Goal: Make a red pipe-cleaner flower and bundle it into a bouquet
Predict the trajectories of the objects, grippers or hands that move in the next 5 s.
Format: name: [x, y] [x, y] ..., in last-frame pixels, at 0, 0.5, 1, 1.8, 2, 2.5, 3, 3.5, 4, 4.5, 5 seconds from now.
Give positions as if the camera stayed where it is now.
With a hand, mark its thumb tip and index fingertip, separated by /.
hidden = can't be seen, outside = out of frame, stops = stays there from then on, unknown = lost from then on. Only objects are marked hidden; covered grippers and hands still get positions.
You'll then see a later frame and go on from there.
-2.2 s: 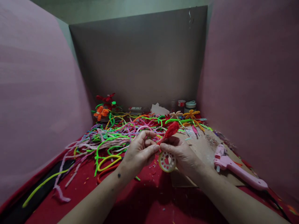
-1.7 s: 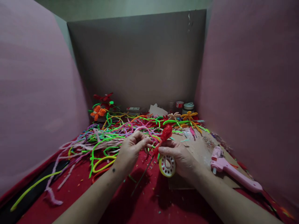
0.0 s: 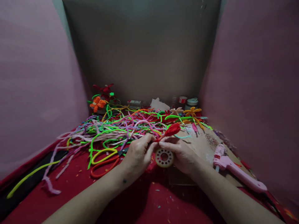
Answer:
red pipe-cleaner flower: [167, 133] [162, 126] [160, 124] [164, 128] [165, 131] [167, 132] [165, 131] [166, 131] [166, 130] [167, 130] [168, 132]
small tape roll: [164, 157] [163, 148] [166, 143] [158, 151] [160, 153] [165, 155] [163, 150] [164, 150] [166, 151] stops
left hand: [156, 143]/[158, 147] [153, 138]/[151, 143] [155, 137]/[150, 141] [154, 140]/[153, 144] [153, 141]/[153, 145] [154, 142]/[155, 145] [153, 140]/[153, 144] [158, 142]/[155, 146] [159, 142]/[157, 147] [159, 142]/[158, 147] [158, 145]/[159, 148]
right hand: [161, 145]/[162, 143] [161, 150]/[158, 139] [162, 143]/[162, 146] [158, 144]/[154, 142] [158, 146]/[157, 144] [161, 144]/[161, 143] [160, 140]/[159, 144] [160, 141]/[159, 141] [161, 142]/[159, 138] stops

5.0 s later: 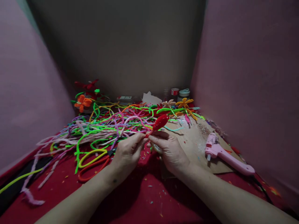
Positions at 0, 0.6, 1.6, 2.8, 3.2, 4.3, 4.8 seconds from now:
left hand: [147, 142]/[149, 145] [148, 139]/[149, 143] [151, 142]/[149, 150] [149, 139]/[151, 146] [150, 144]/[148, 151] [151, 141]/[151, 147] [149, 139]/[149, 146]

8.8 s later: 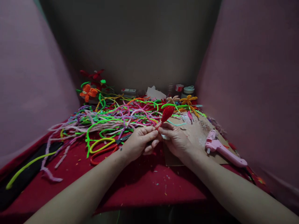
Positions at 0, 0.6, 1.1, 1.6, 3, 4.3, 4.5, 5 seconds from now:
red pipe-cleaner flower: [165, 118] [162, 118] [162, 118] [161, 118] [151, 127] [147, 131] [149, 131] [147, 133]
left hand: [159, 132]/[158, 139] [156, 130]/[154, 138] [156, 129]/[156, 135] [155, 131]/[156, 136] [146, 121]/[146, 114] [130, 111]/[130, 117] [134, 112]/[135, 120] [141, 121]/[140, 126]
right hand: [158, 131]/[160, 128] [157, 131]/[155, 128] [158, 130]/[156, 129] [158, 130]/[155, 129] [152, 144]/[155, 148] [151, 148]/[155, 151] stops

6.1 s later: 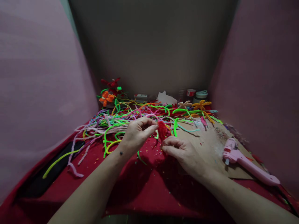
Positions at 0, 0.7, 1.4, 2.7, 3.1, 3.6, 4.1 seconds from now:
red pipe-cleaner flower: [162, 134] [166, 133] [168, 128] [174, 127] [173, 128] [172, 129] [171, 132]
scissors with yellow and red handles: [117, 147] [117, 147] [117, 147] [152, 143] [155, 141] [155, 143] [155, 145]
left hand: [159, 127]/[157, 129] [158, 124]/[157, 127] [141, 106]/[139, 113] [139, 151]/[145, 134] [141, 148]/[148, 133] [144, 150]/[150, 136] [140, 154]/[150, 139]
right hand: [165, 149]/[168, 154] [167, 148]/[171, 154] [169, 145]/[172, 148] [170, 142]/[168, 143] [169, 145]/[168, 145] [167, 147]/[165, 146] [167, 147]/[166, 149]

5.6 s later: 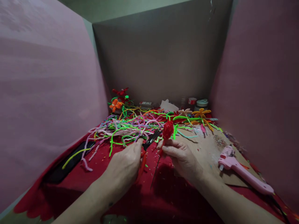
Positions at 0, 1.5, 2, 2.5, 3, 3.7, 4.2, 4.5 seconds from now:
red pipe-cleaner flower: [166, 134] [167, 138] [168, 138] [167, 140] [167, 140] stops
scissors with yellow and red handles: [145, 148] [151, 155] [151, 155] [150, 155] [149, 154] [148, 152] [147, 155] [146, 154]
left hand: [133, 155]/[142, 141] [141, 166]/[149, 156] [138, 166]/[147, 157] [138, 164]/[146, 155] [136, 161]/[145, 151] [135, 160]/[144, 152] [134, 162]/[143, 150] [133, 161]/[142, 148]
right hand: [163, 149]/[161, 149] [161, 151]/[156, 148] [161, 152]/[156, 148] [159, 153]/[154, 149] [158, 154]/[154, 150] [158, 155]/[156, 155] stops

